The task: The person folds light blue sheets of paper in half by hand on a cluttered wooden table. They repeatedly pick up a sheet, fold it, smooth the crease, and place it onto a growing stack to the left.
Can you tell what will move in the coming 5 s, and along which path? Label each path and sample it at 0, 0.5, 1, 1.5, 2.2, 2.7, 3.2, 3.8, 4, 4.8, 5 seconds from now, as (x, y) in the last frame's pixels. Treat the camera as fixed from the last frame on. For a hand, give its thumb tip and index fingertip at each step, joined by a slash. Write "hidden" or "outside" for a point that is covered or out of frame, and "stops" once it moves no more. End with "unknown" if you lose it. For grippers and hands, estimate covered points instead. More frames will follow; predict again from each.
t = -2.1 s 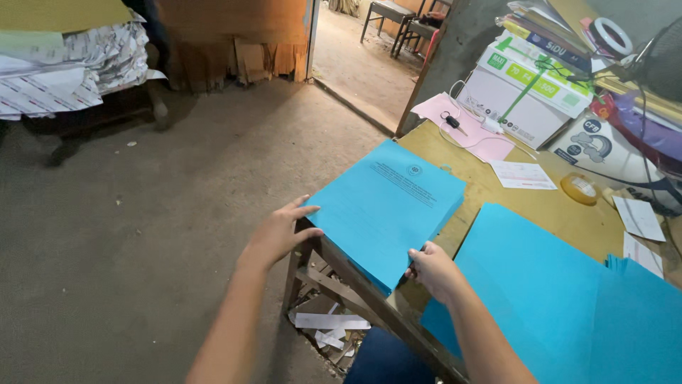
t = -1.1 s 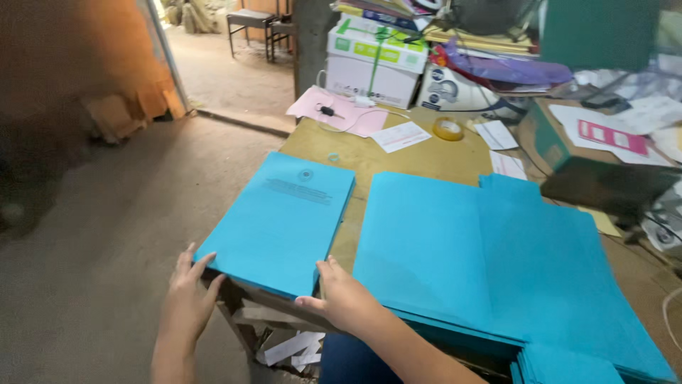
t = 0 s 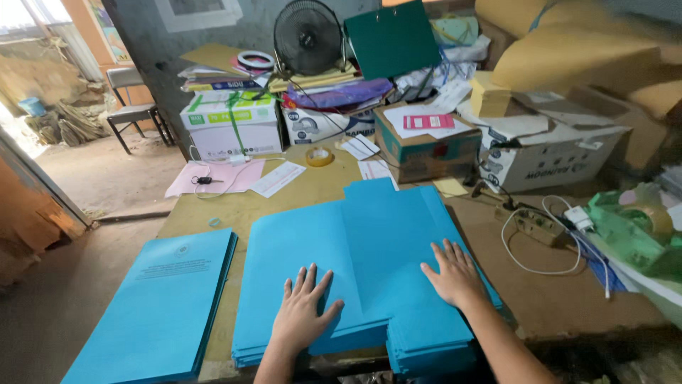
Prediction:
light blue paper folder: (352, 261) (352, 261) (352, 261) (352, 261) (355, 268) (355, 267) (355, 266) (338, 266) (331, 269) stops
left hand: (343, 301)/(331, 271) (362, 333)/(352, 284) (388, 319)/(387, 294) (401, 342)/(393, 292) (401, 344)/(391, 289) (399, 305)/(384, 317) (417, 327)/(428, 309) (370, 337)/(393, 321) (402, 337)/(404, 310) (431, 320)/(423, 286) (428, 318)/(422, 286)
right hand: (423, 266)/(434, 243) (425, 267)/(436, 244) (429, 284)/(429, 271) (443, 356)/(430, 306) (448, 314)/(438, 307) (421, 329)/(419, 300) (442, 321)/(428, 307) (485, 293)/(474, 281) (459, 301)/(465, 273) (424, 261)/(423, 239) (415, 230)/(417, 211)

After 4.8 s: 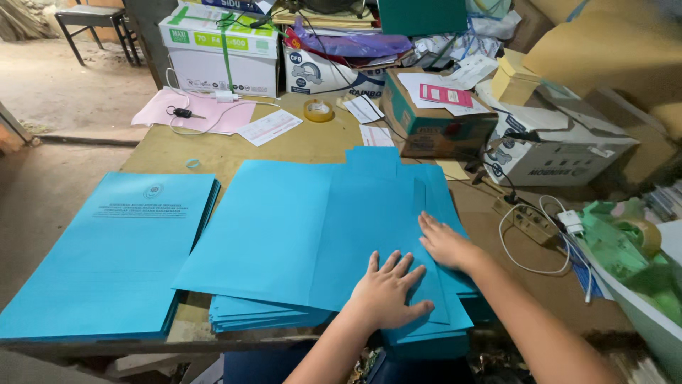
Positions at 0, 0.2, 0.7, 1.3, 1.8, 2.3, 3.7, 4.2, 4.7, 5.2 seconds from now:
light blue paper folder: (322, 237) (322, 231) (321, 233) (324, 232) (320, 238) (416, 266) (357, 245) (355, 242) (363, 239) (423, 183)
left hand: (434, 303)/(424, 266) (433, 301)/(424, 266) (434, 305)/(427, 269) (439, 324)/(450, 311) (409, 320)/(449, 295) (351, 297)/(364, 287) (316, 224)/(297, 205) (326, 248)/(312, 226) (353, 280)/(338, 243) (332, 255)/(343, 241)
right hand: (419, 239)/(420, 216) (412, 206)/(417, 186) (442, 294)/(430, 269) (505, 323)/(480, 309) (524, 331)/(499, 320) (498, 268)/(517, 229) (346, 213)/(348, 191) (417, 258)/(422, 234) (433, 233)/(441, 222) (452, 205)/(444, 189)

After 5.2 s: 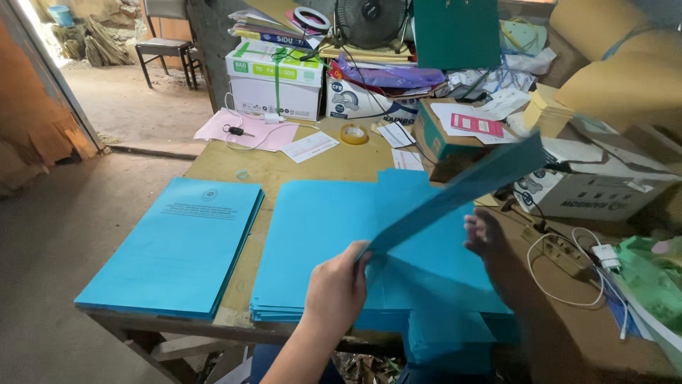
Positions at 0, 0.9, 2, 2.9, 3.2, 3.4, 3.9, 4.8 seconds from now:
light blue paper folder: (448, 203) (374, 244) (191, 239) (184, 245) (184, 245) (184, 248) (180, 243) (180, 243)
light blue paper folder: (375, 243) (375, 243) (375, 243) (375, 243) (375, 243) (375, 243) (375, 243) (510, 211)
left hand: (362, 260)/(372, 249) (302, 251)/(299, 241) (92, 307)/(95, 287) (93, 312)/(96, 296) (96, 315)/(99, 296) (94, 317)/(98, 297) (84, 320)/(95, 300) (435, 336)/(435, 291)
right hand: (474, 223)/(467, 209) (422, 271)/(426, 269) (224, 258)/(233, 263) (199, 322)/(220, 303) (202, 326)/(221, 300) (202, 327)/(221, 300) (444, 280)/(442, 282) (477, 357)/(463, 308)

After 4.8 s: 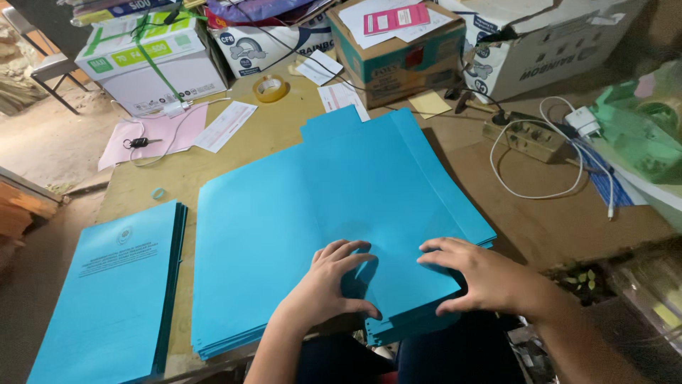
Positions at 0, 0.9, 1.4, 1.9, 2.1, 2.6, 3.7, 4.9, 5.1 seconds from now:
light blue paper folder: (320, 219) (296, 232) (296, 224) (306, 220) (301, 217) (280, 227) (325, 262) (335, 235) (342, 230)
left hand: (379, 317)/(377, 259) (359, 257)/(351, 269) (365, 270)/(387, 247) (358, 284)/(376, 263) (357, 291)/(373, 265) (374, 288)/(381, 265) (189, 339)/(202, 337) (272, 227)/(257, 210) (270, 227)/(253, 212)
right hand: (438, 314)/(416, 262) (405, 275)/(389, 247) (500, 236)/(512, 218) (465, 265)/(459, 215) (460, 262)/(456, 215) (419, 269)/(386, 242) (450, 240)/(460, 201) (324, 213)/(320, 183) (370, 182)/(372, 158)

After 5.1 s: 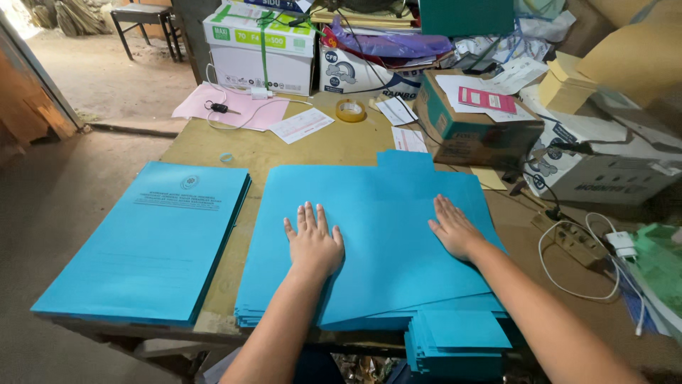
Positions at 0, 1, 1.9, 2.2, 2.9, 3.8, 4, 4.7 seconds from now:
light blue paper folder: (389, 256) (404, 244) (244, 194) (176, 193) (171, 233) (152, 238) stops
light blue paper folder: hidden hidden (359, 236) (359, 236) (359, 236) (359, 236) (382, 246) (404, 244)
left hand: (336, 228)/(319, 209) (365, 330)/(366, 277) (106, 280)/(120, 265) (19, 287)/(20, 266) (52, 311)/(62, 288) (247, 311)/(247, 284) (419, 333)/(419, 303) (446, 372)/(447, 286)
right hand: (427, 223)/(433, 203) (496, 233)/(489, 224) (288, 244)/(288, 241) (216, 221)/(215, 216) (190, 289)/(212, 258) (459, 305)/(460, 298) (480, 369)/(475, 335) (498, 344)/(492, 322)

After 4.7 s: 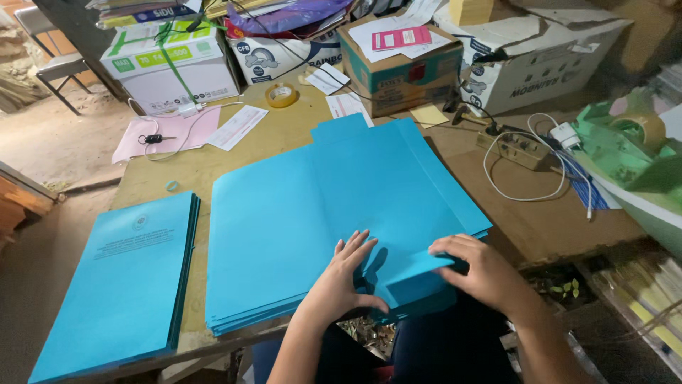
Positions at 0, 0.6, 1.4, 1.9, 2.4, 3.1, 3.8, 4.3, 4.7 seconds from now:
light blue paper folder: (328, 213) (321, 212) (319, 218) (302, 233) (329, 241) (334, 210) (337, 229) (342, 225) (328, 231)
left hand: (388, 313)/(377, 238) (377, 243)/(366, 253) (331, 274)/(356, 273) (338, 298)/(350, 297) (277, 313)/(299, 312) (226, 210)/(232, 219) (299, 220)/(282, 201) (278, 221)/(254, 213) (323, 280)/(313, 243)
right hand: (434, 273)/(428, 255) (422, 246)/(412, 228) (435, 250)/(454, 199) (427, 247)/(403, 244) (494, 206)/(492, 196) (430, 193)/(433, 188) (331, 229)/(322, 205) (373, 185)/(381, 163) (417, 241)/(421, 208)

